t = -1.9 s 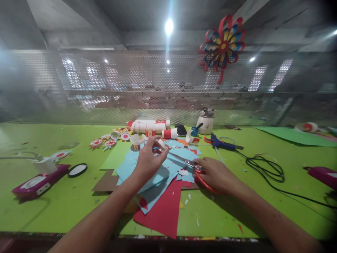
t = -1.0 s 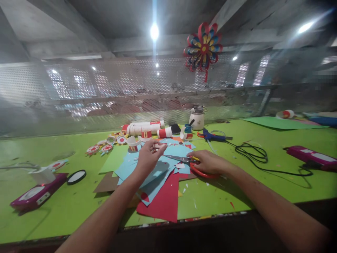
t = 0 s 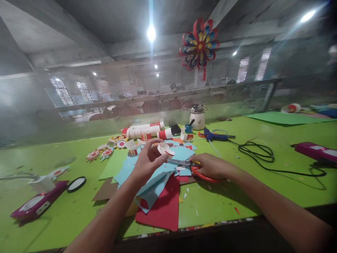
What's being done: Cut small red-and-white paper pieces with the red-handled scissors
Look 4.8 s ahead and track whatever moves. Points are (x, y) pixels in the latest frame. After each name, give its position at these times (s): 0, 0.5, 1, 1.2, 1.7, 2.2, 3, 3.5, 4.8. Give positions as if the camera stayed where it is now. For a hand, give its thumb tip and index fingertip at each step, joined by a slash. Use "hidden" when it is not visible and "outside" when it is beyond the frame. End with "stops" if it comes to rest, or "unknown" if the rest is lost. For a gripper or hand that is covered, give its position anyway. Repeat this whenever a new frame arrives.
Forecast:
red-handled scissors: (192, 166) (191, 166) (192, 164) (192, 164) (197, 175) (197, 175) (197, 175) (197, 175) (205, 149)
round red-and-white paper ornament: (165, 149) (167, 150) (164, 147) (164, 148) (164, 149) (168, 152) (169, 152) (162, 148) (153, 142)
left hand: (168, 154)/(163, 144) (172, 159)/(165, 145) (169, 156)/(160, 137) (170, 157)/(163, 139) (172, 159)/(162, 144) (175, 161)/(167, 147) (175, 159)/(169, 146) (169, 155)/(167, 139) (153, 146)/(155, 132)
right hand: (193, 169)/(191, 165) (193, 171)/(191, 168) (195, 166)/(192, 162) (195, 161)/(192, 158) (173, 158)/(168, 153) (172, 159)/(173, 161) (181, 161)/(171, 158) (186, 152)/(185, 151) (207, 160)/(197, 150)

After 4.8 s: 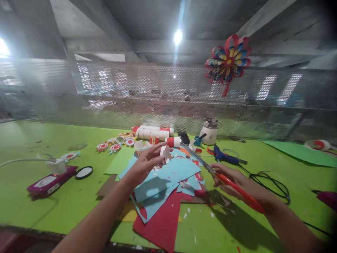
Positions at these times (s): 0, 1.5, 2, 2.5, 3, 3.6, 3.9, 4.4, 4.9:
red-handled scissors: (217, 175) (216, 195) stops
round red-and-white paper ornament: (165, 153) (169, 162) stops
left hand: (164, 158)/(168, 143) (168, 168)/(175, 156) (167, 169)/(175, 157) stops
right hand: (216, 185)/(206, 171) (219, 205)/(207, 201) (216, 205)/(204, 198) (219, 205)/(200, 201) (217, 205)/(201, 200) (218, 207)/(200, 200) (215, 207)/(197, 198) (215, 208)/(198, 198) (216, 207)/(201, 203)

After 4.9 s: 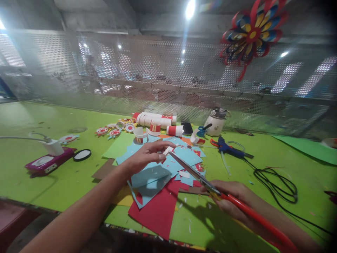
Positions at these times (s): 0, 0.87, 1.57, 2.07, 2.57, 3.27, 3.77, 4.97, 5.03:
red-handled scissors: (219, 194) (219, 193) (219, 194) (220, 194) (219, 191) (209, 187) stops
round red-and-white paper ornament: (167, 153) (167, 153) (167, 153) (168, 154) (167, 151) (164, 146) (165, 148) stops
left hand: (165, 159)/(175, 148) (165, 159)/(176, 149) (166, 159)/(176, 150) (166, 159)/(176, 150) (166, 156)/(173, 144) (170, 152)/(170, 139) (171, 154)/(172, 141) (171, 156)/(173, 144) (171, 155)/(172, 144)
right hand: (217, 204)/(200, 196) (217, 202)/(199, 195) (217, 203)/(199, 193) (213, 203)/(200, 197) (214, 198)/(203, 196) (199, 194)/(199, 179) (199, 196)/(198, 182) (203, 194)/(201, 177) (203, 193)/(201, 177)

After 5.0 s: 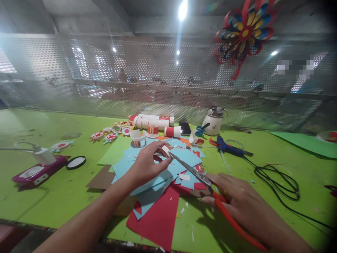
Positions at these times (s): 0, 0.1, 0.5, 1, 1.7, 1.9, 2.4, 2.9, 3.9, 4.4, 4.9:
red-handled scissors: (213, 190) (212, 190) (213, 178) (205, 178) (208, 201) stops
round red-and-white paper ornament: (164, 153) (164, 152) (163, 147) (164, 146) (172, 159) (170, 160) (175, 163) (173, 165) (105, 142) (100, 148) (96, 153)
left hand: (170, 159)/(171, 146) (170, 158)/(170, 146) (170, 155)/(167, 144) (169, 156)/(160, 143) (175, 162)/(178, 152) (164, 147)/(178, 161) (172, 155)/(180, 163) (178, 170)/(179, 168) (110, 144)/(109, 140) unknown
right hand: (204, 198)/(202, 179) (204, 197)/(202, 179) (210, 180)/(209, 172) (211, 181)/(205, 171) (177, 168)/(175, 155) (174, 159)/(172, 161) (181, 162)/(177, 162) (177, 164)/(174, 163) (180, 162)/(180, 159) (179, 165)/(179, 162) (186, 155)/(186, 153)

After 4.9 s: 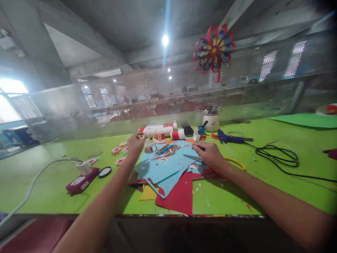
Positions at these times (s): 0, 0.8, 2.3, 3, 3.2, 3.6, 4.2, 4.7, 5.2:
right hand: (192, 148)/(191, 146) (197, 145)/(197, 141) unknown

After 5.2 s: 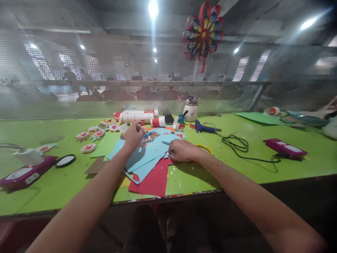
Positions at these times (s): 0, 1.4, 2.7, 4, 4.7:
small red paper scrap: hidden (163, 141) (149, 128) (151, 123) (154, 125)
left hand: (142, 130)/(142, 123) (165, 138)/(163, 141) (152, 127)/(150, 128) (151, 122)/(152, 125) (154, 125)/(153, 128)
right hand: (169, 154)/(167, 150) (167, 140)/(166, 141) (191, 149)/(188, 146) (177, 153)/(177, 150) (176, 152)/(176, 153)

